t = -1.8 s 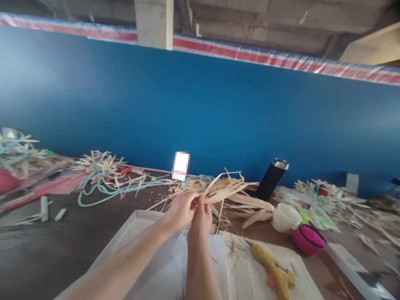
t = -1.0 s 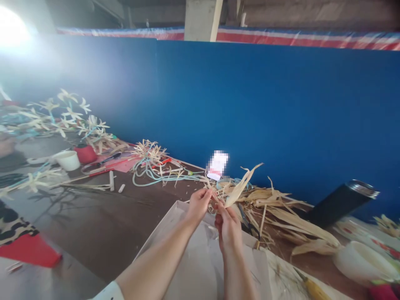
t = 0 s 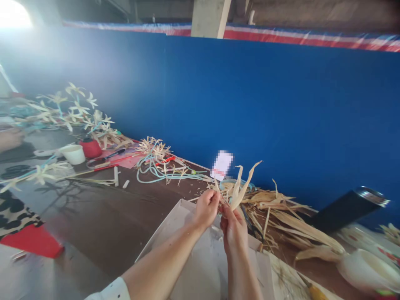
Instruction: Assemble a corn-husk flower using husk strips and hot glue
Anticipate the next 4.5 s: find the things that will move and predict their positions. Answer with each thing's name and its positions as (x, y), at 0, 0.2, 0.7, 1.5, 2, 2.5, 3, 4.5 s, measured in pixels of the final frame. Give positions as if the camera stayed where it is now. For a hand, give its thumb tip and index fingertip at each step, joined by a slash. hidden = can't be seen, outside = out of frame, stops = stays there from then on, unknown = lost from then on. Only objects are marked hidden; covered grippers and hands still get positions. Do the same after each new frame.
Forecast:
large dried corn husk: (240, 194) (239, 194) (241, 196) (252, 202) (254, 205) (241, 201) (229, 201) (230, 209)
left hand: (219, 193)/(221, 200) (218, 192)/(221, 198) (217, 193)/(219, 194) (224, 198)/(225, 200) (225, 199)/(225, 202) (225, 197)/(223, 198) (215, 188)/(215, 190) (216, 187)/(217, 190)
right hand: (225, 204)/(222, 203) (224, 204)/(223, 206) (224, 204)/(223, 207) (224, 204)/(228, 203) (230, 207)/(233, 207) (225, 205)/(229, 209) (216, 206)/(218, 209) (216, 207)/(218, 207)

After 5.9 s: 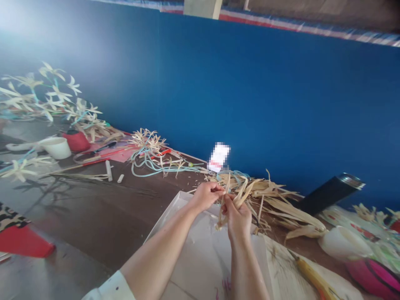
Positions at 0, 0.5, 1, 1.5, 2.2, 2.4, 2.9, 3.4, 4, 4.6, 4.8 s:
large dried corn husk: (241, 197) (240, 196) (236, 196) (260, 207) (264, 206) (270, 210) (262, 202) (271, 195) stops
thin corn husk strip: hidden hidden hidden (225, 194) (220, 192) (217, 189) (215, 196) (214, 195) (216, 189) (215, 195) (214, 191)
left hand: (225, 192)/(225, 193) (224, 194)/(225, 195) (223, 195)/(223, 197) (221, 185)/(219, 186) (217, 189)/(213, 189) (215, 185)/(213, 187) (217, 184)/(216, 187) (216, 184)/(215, 186) (216, 183)/(215, 185) (213, 178)/(211, 181) (211, 176)/(209, 179)
right hand: (226, 194)/(226, 195) (227, 195)/(227, 196) (229, 197)/(227, 198) (242, 194)/(242, 197) (249, 196)/(251, 200) (256, 198)/(258, 201) (257, 187)/(261, 188) (275, 178)/(281, 181) (218, 196)/(217, 193) (218, 201)/(217, 204) (219, 202)/(218, 205)

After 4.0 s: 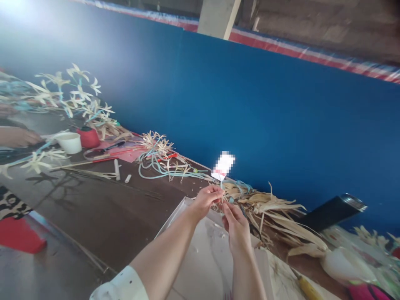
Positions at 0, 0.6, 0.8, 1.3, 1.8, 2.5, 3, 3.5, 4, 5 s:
thin corn husk strip: (223, 198) (222, 204) (220, 200) (230, 206) (228, 203) (230, 199) (223, 195) (222, 195) (223, 198) (212, 185)
black-handled scissors: hidden hidden hidden hidden hidden hidden hidden hidden (248, 220) (239, 212)
left hand: (224, 193)/(222, 194) (220, 187)/(217, 190) (219, 185)/(216, 188) (233, 201)/(230, 202) (230, 197)/(227, 199) (225, 191)/(221, 194) (222, 191)/(220, 194) (224, 193)/(222, 196) (224, 194)/(222, 196) (213, 179)/(210, 181)
right hand: (225, 206)/(223, 203) (225, 211)/(222, 214) (225, 212)/(223, 215) (232, 211)/(228, 210) (229, 211)/(227, 209) (243, 211)/(240, 206) (257, 228)/(257, 225) (252, 227)/(250, 223) (245, 224)/(250, 219) (240, 218)/(238, 205)

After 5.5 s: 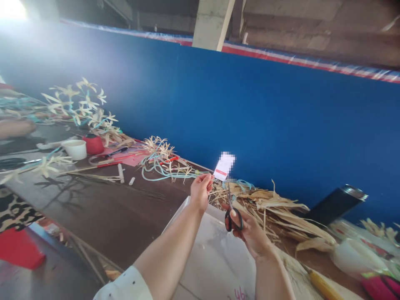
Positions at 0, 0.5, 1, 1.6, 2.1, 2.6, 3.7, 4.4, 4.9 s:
thin corn husk strip: (214, 178) (219, 181) (220, 184) (224, 190) (223, 192) (223, 193) (224, 193) (229, 193) (235, 201)
black-handled scissors: (231, 212) (235, 211) (263, 213) (260, 221) (263, 227) (263, 226) (262, 222) (254, 218) hidden
left hand: (212, 174)/(209, 176) (218, 177)/(215, 178) (220, 180)/(218, 182) (227, 186)/(225, 188) unknown
right hand: (232, 211)/(224, 209) (231, 211)/(227, 205) (255, 214)/(262, 219) (259, 222)/(262, 224) (259, 225)/(262, 233) (261, 224)/(262, 228) (258, 221)/(262, 228) (258, 207)/(258, 207) (239, 203)/(238, 204)

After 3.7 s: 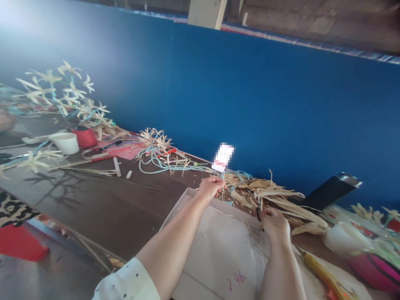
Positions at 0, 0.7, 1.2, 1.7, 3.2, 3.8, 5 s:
thin corn husk strip: (224, 184) (229, 184) (235, 192) stops
left hand: (226, 182)/(227, 183) (231, 187)/(231, 188) (238, 201)/(238, 203) (243, 202)/(240, 206) (244, 203)/(240, 207) (240, 206)/(235, 204) (245, 200)/(239, 204)
right hand: (257, 209)/(261, 216) (257, 196)/(257, 196) (239, 193)/(237, 194) unknown

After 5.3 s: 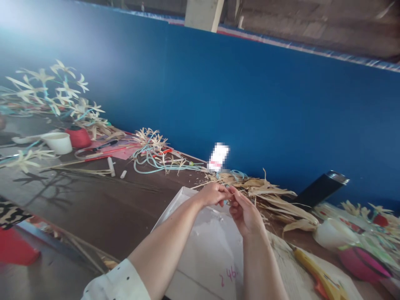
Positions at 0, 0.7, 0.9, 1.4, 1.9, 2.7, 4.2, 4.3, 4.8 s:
thin corn husk strip: (229, 193) (233, 194) (233, 195) (232, 193) (233, 194) (232, 193) (228, 200) (228, 200) (226, 193)
left hand: (236, 195)/(231, 200) (238, 201)/(236, 203) (238, 200)/(236, 203) (236, 199)/(234, 203) (238, 198)/(238, 203) (237, 195)/(234, 203) (231, 211)/(224, 205) (232, 211)/(224, 205) (231, 201)/(224, 198)
right hand: (237, 192)/(233, 188) (242, 191)/(243, 197) (243, 190)/(244, 197) (241, 192)/(237, 189) (244, 192)/(244, 195) (238, 192)/(236, 192) (249, 189)/(243, 198) (250, 190)/(243, 198) (272, 193)/(259, 192)

